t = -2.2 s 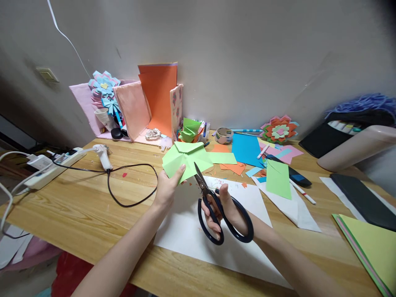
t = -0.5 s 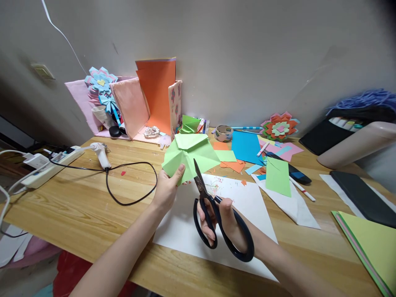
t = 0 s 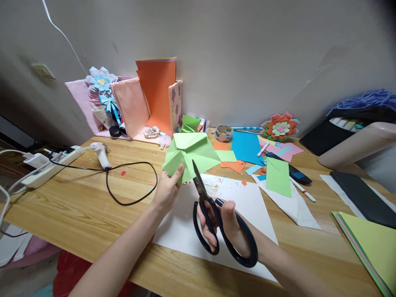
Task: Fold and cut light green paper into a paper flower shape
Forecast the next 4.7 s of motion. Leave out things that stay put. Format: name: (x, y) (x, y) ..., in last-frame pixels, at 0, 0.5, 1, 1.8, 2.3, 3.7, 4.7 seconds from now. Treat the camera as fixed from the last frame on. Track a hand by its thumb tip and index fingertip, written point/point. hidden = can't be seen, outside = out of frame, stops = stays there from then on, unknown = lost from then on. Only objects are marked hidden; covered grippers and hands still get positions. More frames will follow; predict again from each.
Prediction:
right hand: (233, 201)/(202, 224) (230, 196)/(206, 226) (218, 205)/(207, 224) (226, 202)/(203, 226) (224, 203)/(205, 225) (232, 189)/(207, 223) (206, 182)/(208, 197)

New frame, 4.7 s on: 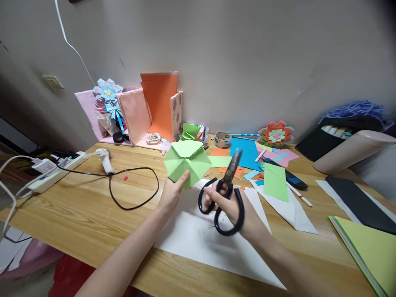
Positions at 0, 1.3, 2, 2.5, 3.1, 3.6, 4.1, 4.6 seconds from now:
left hand: (188, 172)/(187, 164) (202, 186)/(200, 172) (197, 179)/(189, 164) (203, 186)/(201, 183) (183, 179)/(175, 182) (189, 178)/(179, 186) (186, 177)/(185, 192) (189, 180)/(187, 194)
right hand: (205, 186)/(208, 200) (226, 179)/(233, 177) (215, 176)/(223, 175) (210, 178)/(215, 182) (211, 200)/(214, 222) (208, 196)/(209, 217) (214, 190)/(204, 220) (210, 191)/(196, 218)

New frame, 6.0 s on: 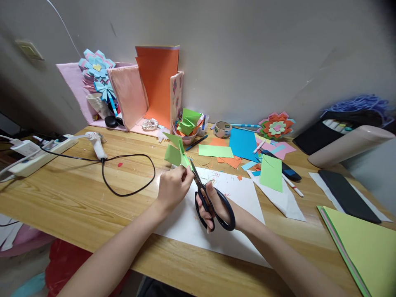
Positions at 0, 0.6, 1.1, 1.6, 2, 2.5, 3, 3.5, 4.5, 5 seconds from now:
right hand: (208, 181)/(198, 205) (203, 185)/(200, 204) (205, 184)/(199, 205) (201, 184)/(199, 205) (207, 179)/(197, 203) (209, 181)/(196, 204) (204, 187)/(196, 206) stops

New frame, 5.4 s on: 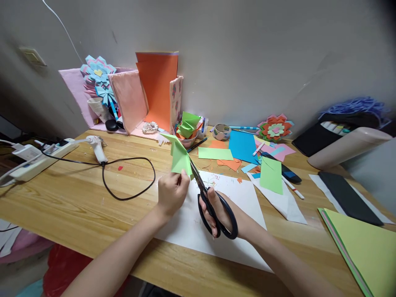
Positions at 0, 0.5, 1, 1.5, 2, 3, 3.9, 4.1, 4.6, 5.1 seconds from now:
left hand: (184, 171)/(184, 189) (185, 172)/(178, 183) (202, 189)/(197, 204) (213, 195)/(209, 184) (206, 192)/(211, 194) (211, 195)/(204, 174) (209, 205)/(212, 208) (212, 204)/(213, 208) (216, 201)/(216, 201) (214, 196)/(209, 201)
right hand: (210, 187)/(203, 210) (256, 177)/(264, 186) (247, 184)/(232, 186) (224, 198)/(225, 197) (230, 225)/(219, 210) (221, 194)/(230, 188) (222, 209)/(219, 210) (220, 207)/(217, 209) (223, 200)/(221, 206) (229, 195)/(232, 197)

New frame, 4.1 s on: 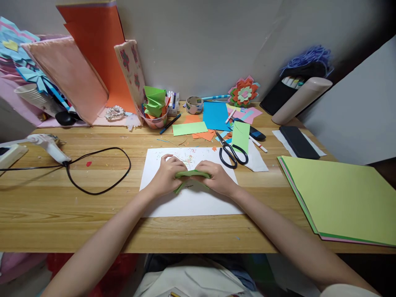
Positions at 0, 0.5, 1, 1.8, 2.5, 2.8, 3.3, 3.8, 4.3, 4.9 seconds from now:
left hand: (189, 177)/(190, 179) (191, 173)/(192, 173) (189, 169)/(186, 174) (192, 174)/(185, 174) (189, 168)/(184, 171) (185, 165)/(183, 165) (188, 169)/(185, 171) (193, 174)/(193, 172) (191, 174)/(195, 173) (191, 178)/(196, 172)
right hand: (195, 177)/(193, 179) (197, 170)/(197, 176) (200, 165)/(204, 165) (200, 166)/(203, 167) (225, 154)/(229, 154) (232, 158)/(235, 156) (208, 162)/(211, 162) (200, 166)/(209, 165) stops

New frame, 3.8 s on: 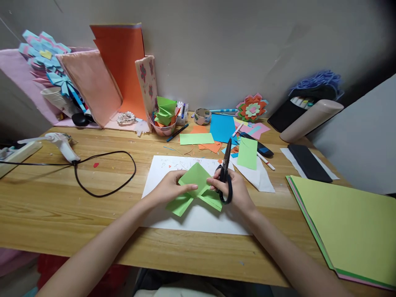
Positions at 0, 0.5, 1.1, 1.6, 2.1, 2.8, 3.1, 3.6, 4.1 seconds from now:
left hand: (198, 185)/(198, 184) (196, 186)/(200, 185) (196, 189)/(201, 184) (196, 182)/(190, 188) (197, 185)/(192, 187) (197, 185)/(191, 187) (193, 176)/(186, 182) (194, 178)/(185, 186) (192, 175)/(186, 187)
right hand: (206, 179)/(215, 178) (207, 179)/(215, 178) (207, 179)/(214, 179) (206, 180)/(213, 180) (205, 182)/(211, 181) (203, 186)/(209, 184) (213, 172)/(206, 180) (205, 183)/(208, 185) (204, 184)/(207, 186)

